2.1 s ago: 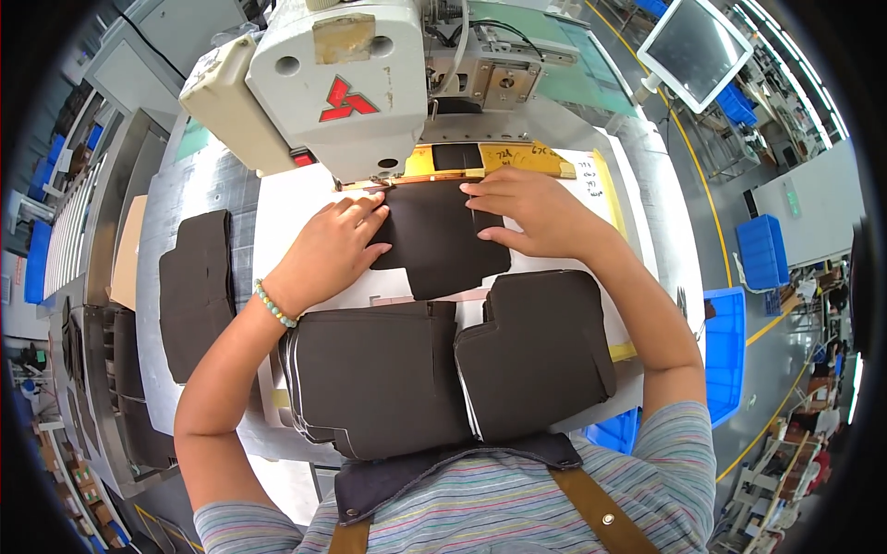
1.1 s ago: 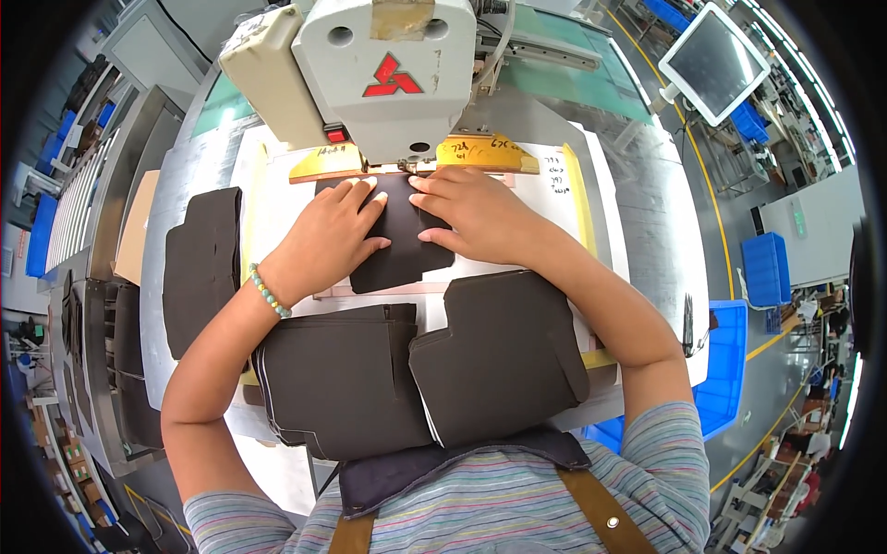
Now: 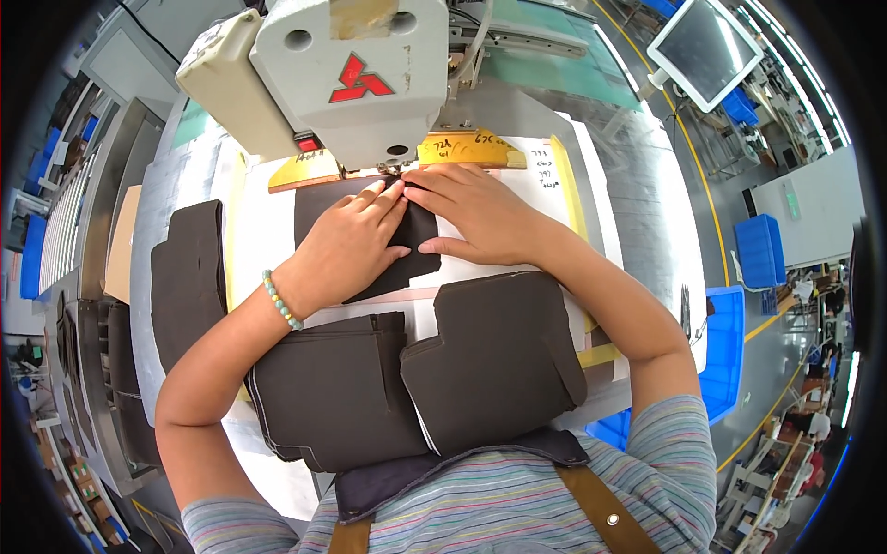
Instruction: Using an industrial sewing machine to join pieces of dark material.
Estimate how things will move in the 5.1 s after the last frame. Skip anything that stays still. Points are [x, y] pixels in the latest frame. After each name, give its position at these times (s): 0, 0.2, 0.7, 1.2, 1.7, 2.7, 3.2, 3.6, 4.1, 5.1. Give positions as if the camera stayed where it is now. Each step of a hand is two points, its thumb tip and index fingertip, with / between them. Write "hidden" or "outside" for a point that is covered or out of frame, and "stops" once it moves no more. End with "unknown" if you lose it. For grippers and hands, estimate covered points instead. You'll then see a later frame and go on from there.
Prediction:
dark notched fabric panel: [369, 233] [367, 232] [367, 231] [367, 233] [365, 235] [363, 236] [366, 235] [366, 235] [379, 223] [249, 238]
left hand: [402, 250]/[401, 197] [397, 252]/[398, 199] [398, 259]/[401, 203] [395, 256]/[399, 201] [387, 251]/[401, 198] [390, 248]/[398, 201] [320, 250]/[325, 209] [289, 217]/[303, 208] [338, 217]/[347, 216] [227, 194]/[217, 201]
right hand: [428, 246]/[414, 190] [441, 253]/[424, 203] [441, 254]/[433, 198] [442, 247]/[433, 197] [447, 243]/[432, 195] [449, 241]/[431, 200] [513, 219]/[495, 217] [483, 261]/[468, 272] [481, 233]/[467, 244] [493, 227]/[479, 242]

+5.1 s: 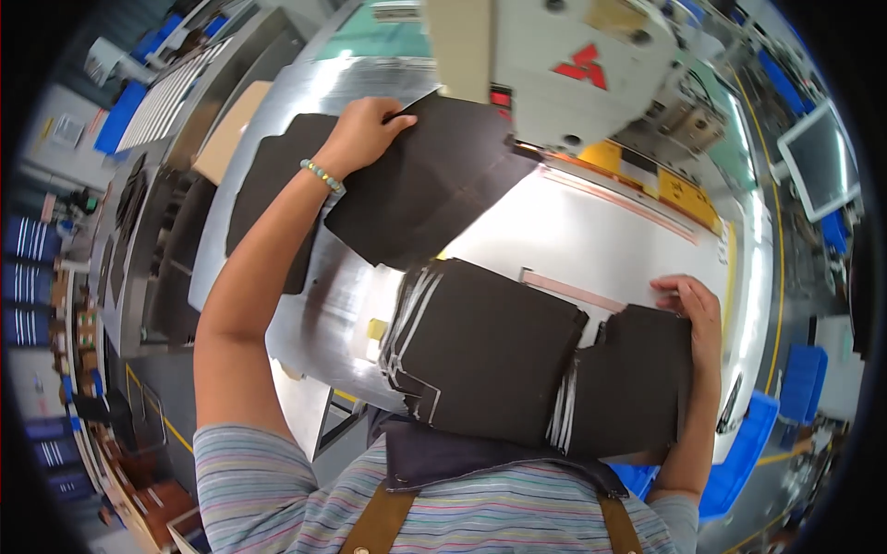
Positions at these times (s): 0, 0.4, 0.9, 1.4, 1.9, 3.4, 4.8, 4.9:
dark notched fabric panel: [427, 177] [274, 165] [289, 204] [289, 203] [309, 185] [383, 154] stops
narrow dark fabric strip: hidden hidden hidden hidden hidden [626, 341] [636, 198] [632, 195]
left hand: [408, 119]/[388, 122] [238, 144]/[245, 157] [247, 179]/[246, 195] [243, 184]/[238, 195] [283, 166]/[278, 143] [528, 334]/[555, 292] [613, 263]/[630, 210] [607, 261]/[623, 208]
right hand: [682, 282]/[658, 287] [688, 278]/[664, 285] [688, 279]/[664, 287] [684, 279]/[660, 286] [685, 283]/[662, 287] [649, 341]/[656, 343] [716, 240]/[713, 219] [688, 254]/[684, 230]

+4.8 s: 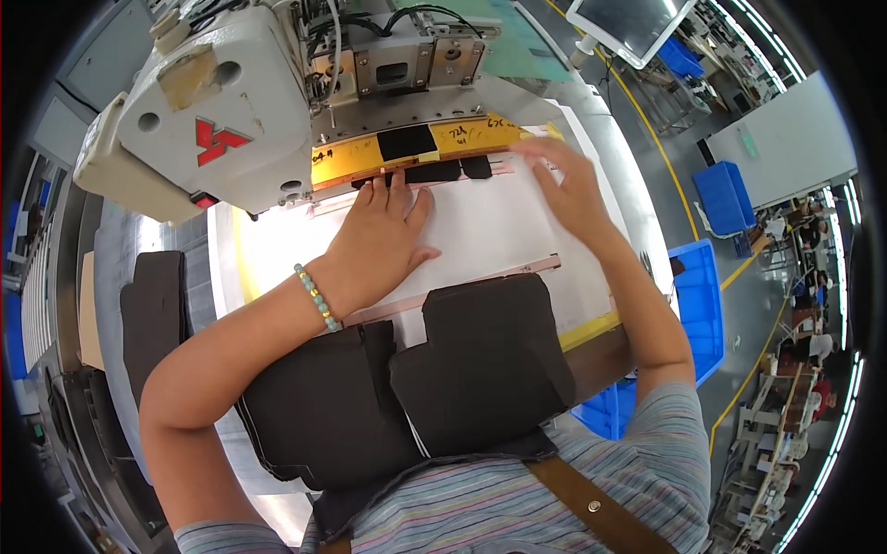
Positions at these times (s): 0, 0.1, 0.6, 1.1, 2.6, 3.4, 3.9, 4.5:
narrow dark fabric strip: [421, 173] [415, 174] [379, 184] [368, 185] [379, 182] [379, 183] [379, 181] [368, 187]
left hand: [433, 249]/[423, 189] [427, 251]/[415, 191] [376, 288]/[376, 229] [354, 283]/[357, 235] [352, 285]/[348, 225] [351, 286]/[349, 226] [351, 285]/[348, 226] [311, 308]/[318, 254]
right hand: [532, 157]/[519, 139] [506, 191]/[489, 171] [443, 232]/[422, 190] [434, 232]/[415, 186] [448, 211]/[439, 190] [448, 212]/[440, 192] [448, 211]/[442, 192] [524, 155]/[492, 140]

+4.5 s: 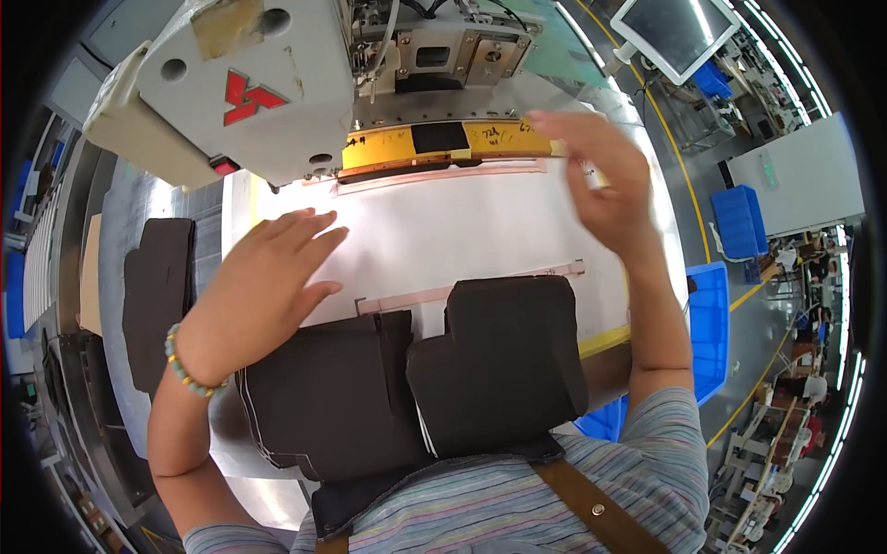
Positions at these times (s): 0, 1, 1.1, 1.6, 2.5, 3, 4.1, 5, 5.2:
dark notched fabric panel: [337, 393] [351, 392] [351, 391] [348, 403] [397, 299] [432, 224] [418, 226] stops
left hand: [325, 289]/[339, 233] [323, 367]/[320, 337] [324, 366]/[321, 336] [328, 364]/[314, 347] [290, 273]/[290, 249] [349, 255]/[354, 214] [347, 245]/[354, 199] [344, 251]/[353, 213] [344, 250]/[351, 212]
right hand: [567, 154]/[537, 134] [410, 357]/[407, 333] [409, 355]/[409, 331] [403, 352]/[416, 336] [438, 220]/[452, 217] [459, 168]/[471, 169] [465, 151]/[473, 149] [476, 199]/[458, 179] [475, 200]/[454, 177]

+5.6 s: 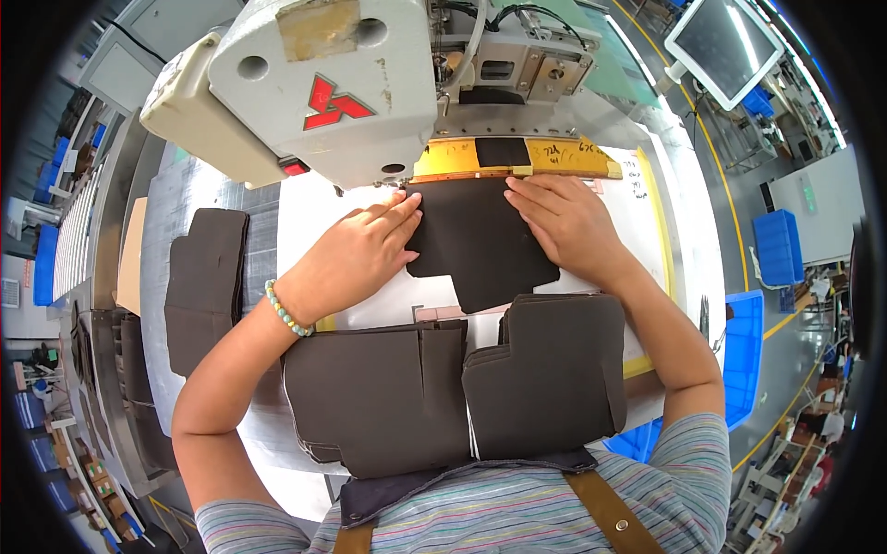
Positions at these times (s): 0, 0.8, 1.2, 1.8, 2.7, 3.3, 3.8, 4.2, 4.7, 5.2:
dark notched fabric panel: [480, 240] [480, 239] [478, 236] [475, 241] [458, 241] [452, 243] stops
right hand: [531, 221]/[514, 197] [533, 219]/[517, 203] [537, 224]/[517, 205] [526, 230]/[507, 205] [541, 243]/[522, 212] unknown

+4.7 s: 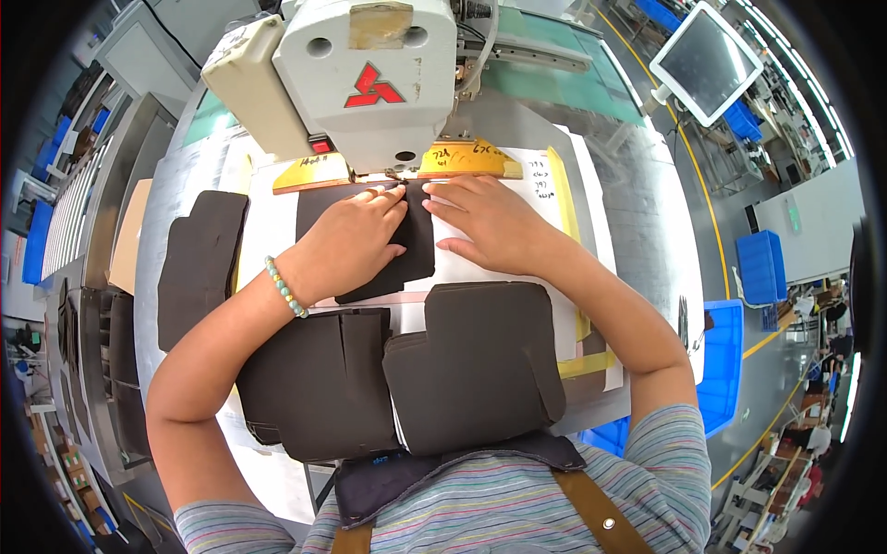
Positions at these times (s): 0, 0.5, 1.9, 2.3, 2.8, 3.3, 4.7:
dark notched fabric panel: [367, 238] [366, 238] [346, 205] [359, 198] [278, 248] [155, 237] [171, 289]
left hand: [397, 250]/[400, 206] [398, 250]/[400, 205] [283, 194]/[299, 190] [302, 187]/[312, 188] [234, 244]/[239, 227] [122, 243]/[117, 216] [146, 295]/[144, 275]
right hand: [445, 247]/[431, 205] [446, 244]/[430, 205] [476, 258]/[476, 236] [480, 251]/[480, 232] [532, 283]/[529, 260] [544, 266]/[538, 244] [578, 378]/[572, 344]

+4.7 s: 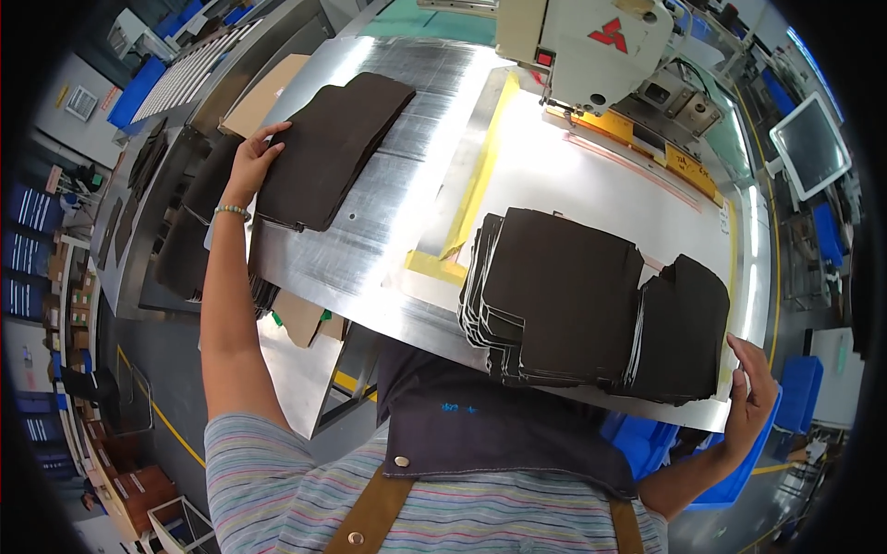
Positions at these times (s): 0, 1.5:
dark notched fabric panel: [330, 150] [348, 161]
left hand: [287, 146]/[294, 127] [536, 372]/[540, 363]
right hand: [740, 368]/[736, 343] [543, 403]/[544, 399]

